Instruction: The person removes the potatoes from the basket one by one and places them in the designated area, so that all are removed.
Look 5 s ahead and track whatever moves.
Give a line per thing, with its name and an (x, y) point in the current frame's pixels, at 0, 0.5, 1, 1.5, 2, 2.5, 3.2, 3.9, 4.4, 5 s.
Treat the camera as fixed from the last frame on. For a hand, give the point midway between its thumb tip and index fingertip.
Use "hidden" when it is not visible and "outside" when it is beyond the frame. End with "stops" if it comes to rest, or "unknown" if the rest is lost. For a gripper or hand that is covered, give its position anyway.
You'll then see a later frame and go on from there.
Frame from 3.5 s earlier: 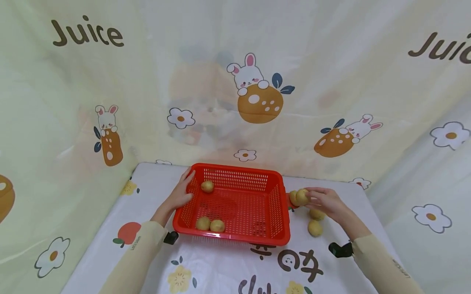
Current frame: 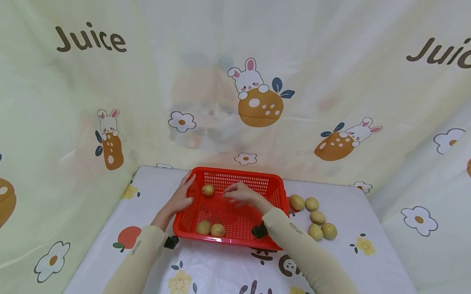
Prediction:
yellow potato: (218, 230) (218, 230) (218, 230) (218, 231) (218, 228) (230, 215) (287, 203) (317, 240) (315, 247) (319, 246)
right hand: (232, 193) (222, 211) (218, 219) (223, 224) (225, 220) (238, 208) (294, 197) (324, 235) (322, 240) (321, 222)

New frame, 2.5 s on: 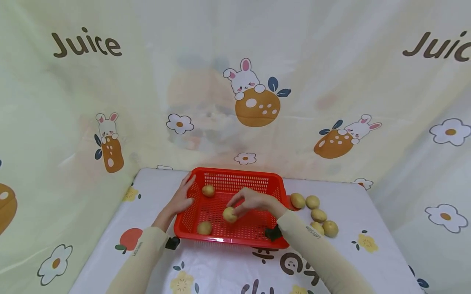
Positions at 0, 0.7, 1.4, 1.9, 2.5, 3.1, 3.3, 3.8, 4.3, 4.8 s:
yellow potato: (230, 215) (286, 202) (318, 238) (315, 246) stops
right hand: (238, 208) (293, 196) (325, 234) (323, 238) (321, 221) (268, 185) (254, 183) (231, 182) (219, 188) (217, 187)

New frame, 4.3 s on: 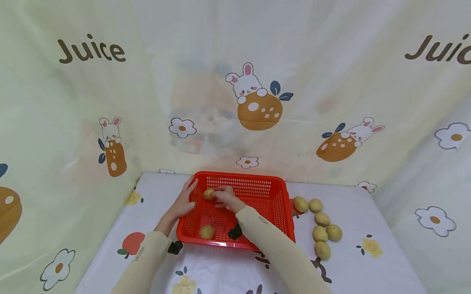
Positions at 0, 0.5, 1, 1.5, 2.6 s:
yellow potato: (209, 194) (208, 195) (211, 196) (234, 193) (320, 224)
right hand: (221, 191) (219, 190) (222, 189) (247, 188) (327, 217)

